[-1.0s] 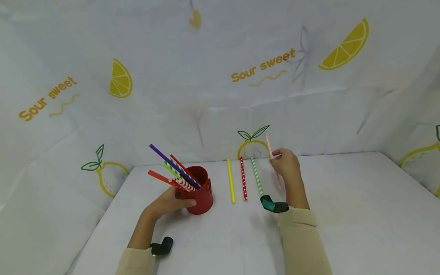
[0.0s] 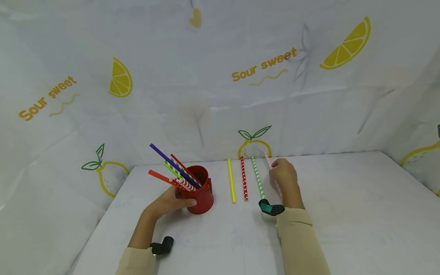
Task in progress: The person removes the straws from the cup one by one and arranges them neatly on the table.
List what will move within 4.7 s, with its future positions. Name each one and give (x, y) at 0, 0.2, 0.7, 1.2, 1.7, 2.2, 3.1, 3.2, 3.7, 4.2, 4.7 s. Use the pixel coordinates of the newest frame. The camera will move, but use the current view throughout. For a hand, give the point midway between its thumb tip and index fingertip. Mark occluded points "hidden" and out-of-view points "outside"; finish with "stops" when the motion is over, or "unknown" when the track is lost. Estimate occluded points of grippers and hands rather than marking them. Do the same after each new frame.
red and white striped straw: (188, 186) (188, 186) (188, 186) (188, 186) (188, 186) (188, 186) (188, 186) (188, 186) (188, 185) (190, 180) (196, 170)
right hand: (278, 170) (278, 171) (277, 171) (278, 167) (259, 154) (226, 152) (196, 190) (197, 192) (198, 193) (199, 189) (202, 177)

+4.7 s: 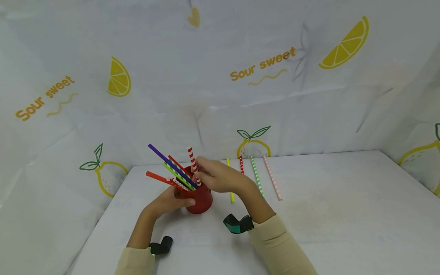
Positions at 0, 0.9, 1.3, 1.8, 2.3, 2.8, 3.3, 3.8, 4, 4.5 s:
red and white striped straw: (195, 170) (196, 164) (199, 158) (207, 145) (222, 137) (241, 135) (258, 136) (273, 143) (276, 145) (282, 152)
right hand: (201, 177) (198, 169) (200, 163) (208, 150) (225, 140) (244, 133) (263, 134) (278, 140) (281, 142) (288, 149)

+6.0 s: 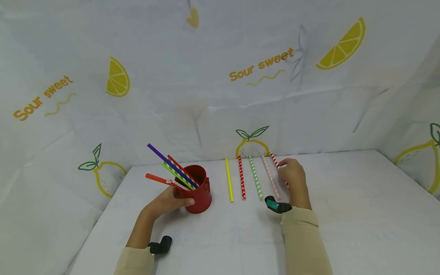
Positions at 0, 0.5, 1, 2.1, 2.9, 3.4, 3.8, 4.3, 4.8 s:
red straw with small white dots: (177, 186) (177, 186) (177, 186) (177, 186) (177, 186) (177, 186) (177, 186) (179, 185) (186, 178)
right hand: (286, 169) (285, 170) (286, 170) (239, 159) (183, 183) (182, 186) (181, 187) (186, 189) (190, 185)

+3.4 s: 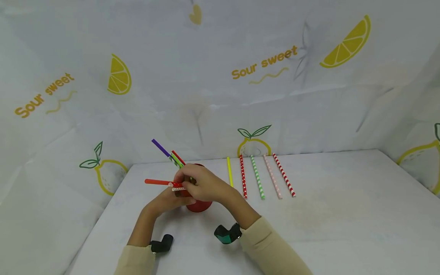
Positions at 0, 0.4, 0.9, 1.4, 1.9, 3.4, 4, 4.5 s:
red straw with small white dots: (178, 185) (178, 185) (181, 184) (187, 177) (191, 173) (202, 149) (225, 138) (249, 134)
right hand: (184, 185) (182, 185) (187, 188) (192, 184) (195, 179) (204, 147) (227, 133) (252, 127)

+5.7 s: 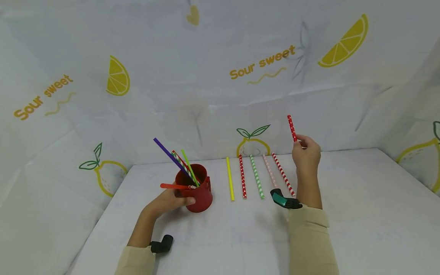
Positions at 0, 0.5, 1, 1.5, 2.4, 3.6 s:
red straw with small white dots: (297, 145) (299, 156) (298, 163) (297, 168) (297, 172) (307, 188)
right hand: (303, 137) (304, 150) (301, 157) (298, 163) (297, 166) (286, 150)

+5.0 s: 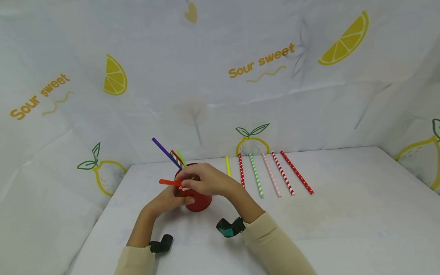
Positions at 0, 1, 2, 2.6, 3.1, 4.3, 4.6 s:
orange straw: (174, 183) (177, 182) (187, 158) (191, 151) (192, 142) (234, 109) (243, 111)

